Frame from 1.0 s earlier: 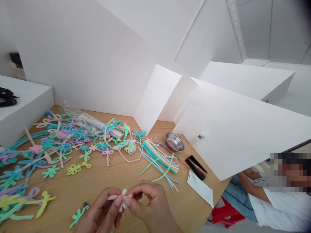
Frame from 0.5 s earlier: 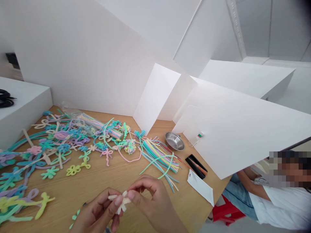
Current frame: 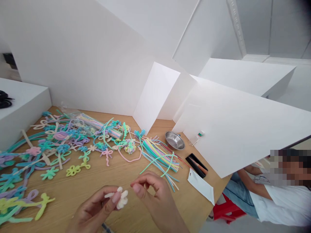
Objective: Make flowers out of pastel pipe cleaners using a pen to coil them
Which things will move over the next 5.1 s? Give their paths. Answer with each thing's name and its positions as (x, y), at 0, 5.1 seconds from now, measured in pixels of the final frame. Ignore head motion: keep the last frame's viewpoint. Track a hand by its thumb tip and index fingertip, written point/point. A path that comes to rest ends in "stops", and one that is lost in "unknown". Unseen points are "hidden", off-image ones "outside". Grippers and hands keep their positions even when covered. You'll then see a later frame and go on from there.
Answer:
cream pipe cleaner flower: (121, 197) (127, 193)
left hand: (121, 195)/(121, 194) (130, 199)/(128, 190)

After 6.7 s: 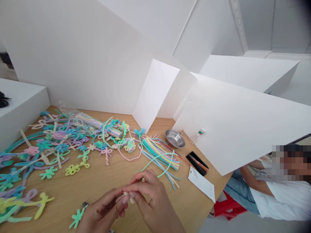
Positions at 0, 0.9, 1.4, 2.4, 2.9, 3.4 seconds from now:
cream pipe cleaner flower: (128, 197) (126, 195) (125, 191) (124, 194) (123, 183) (124, 186)
right hand: (131, 192)/(122, 189) (130, 198)/(131, 191) (132, 196)/(130, 192) (130, 192)/(129, 185) (127, 200)/(125, 190) (132, 195)/(127, 193)

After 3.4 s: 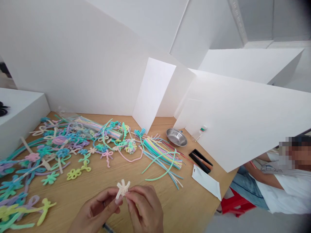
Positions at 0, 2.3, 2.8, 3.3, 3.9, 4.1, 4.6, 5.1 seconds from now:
cream pipe cleaner flower: (123, 189) (127, 193) (127, 192) (128, 192) (117, 187) (128, 191) (126, 198) (124, 196)
left hand: (123, 196)/(125, 189) (130, 196)/(127, 189) (128, 195)/(126, 188) (130, 196)/(128, 190) (117, 189)/(114, 182) (124, 191)/(125, 189) (125, 195)/(124, 205) (125, 196)/(125, 197)
right hand: (131, 198)/(125, 196) (138, 200)/(134, 198) (137, 194)/(139, 189) (140, 194)/(136, 193) (144, 188)/(142, 190) (128, 200)/(131, 192) (129, 203)/(127, 207) (125, 195)/(126, 192)

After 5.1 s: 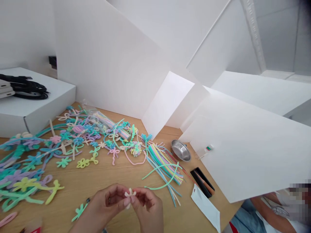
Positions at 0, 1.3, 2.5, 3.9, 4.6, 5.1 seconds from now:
cream pipe cleaner flower: (130, 196) (126, 181) (120, 183) (120, 176) (120, 182) (119, 186)
left hand: (133, 196)/(131, 197) (125, 184)/(126, 181) (120, 180)/(120, 183) (117, 179)/(118, 175) (120, 184)/(122, 182) (123, 189)/(120, 187)
right hand: (131, 195)/(131, 193) (132, 178)/(129, 180) (119, 176)/(119, 177) (124, 174)/(122, 174) (125, 186)/(122, 184) (122, 187)/(123, 189)

